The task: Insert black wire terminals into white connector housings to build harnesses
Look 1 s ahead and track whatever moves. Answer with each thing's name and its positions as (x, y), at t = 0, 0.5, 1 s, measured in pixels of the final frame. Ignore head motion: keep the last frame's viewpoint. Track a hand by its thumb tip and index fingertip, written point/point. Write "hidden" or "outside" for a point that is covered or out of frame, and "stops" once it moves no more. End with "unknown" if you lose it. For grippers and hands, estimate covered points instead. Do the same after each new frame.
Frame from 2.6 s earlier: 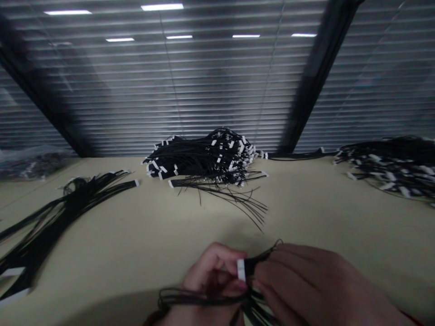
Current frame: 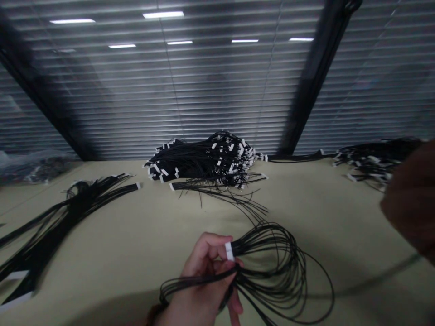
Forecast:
black wire harness with white connectors: (260, 267) (249, 264) (248, 267)
left hand: (242, 263)/(234, 253) (235, 267)/(234, 253) (235, 272)/(232, 252)

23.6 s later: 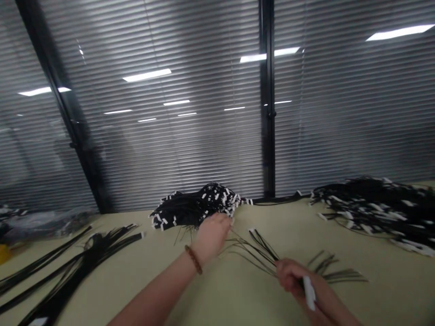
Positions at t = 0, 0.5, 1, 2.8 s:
black wire harness with white connectors: (289, 270) (264, 247) (231, 217) (253, 180)
left hand: (235, 235)/(238, 228) (224, 233)/(227, 221) (242, 226)/(242, 229) (196, 208)/(190, 224)

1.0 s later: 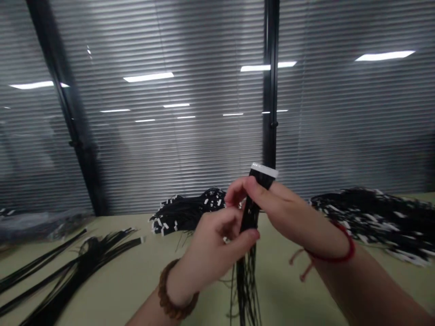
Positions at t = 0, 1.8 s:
black wire harness with white connectors: (249, 226) (264, 189)
left hand: (257, 235)/(256, 238) (208, 215)/(200, 231)
right hand: (239, 180)/(231, 202) (278, 165)/(277, 168)

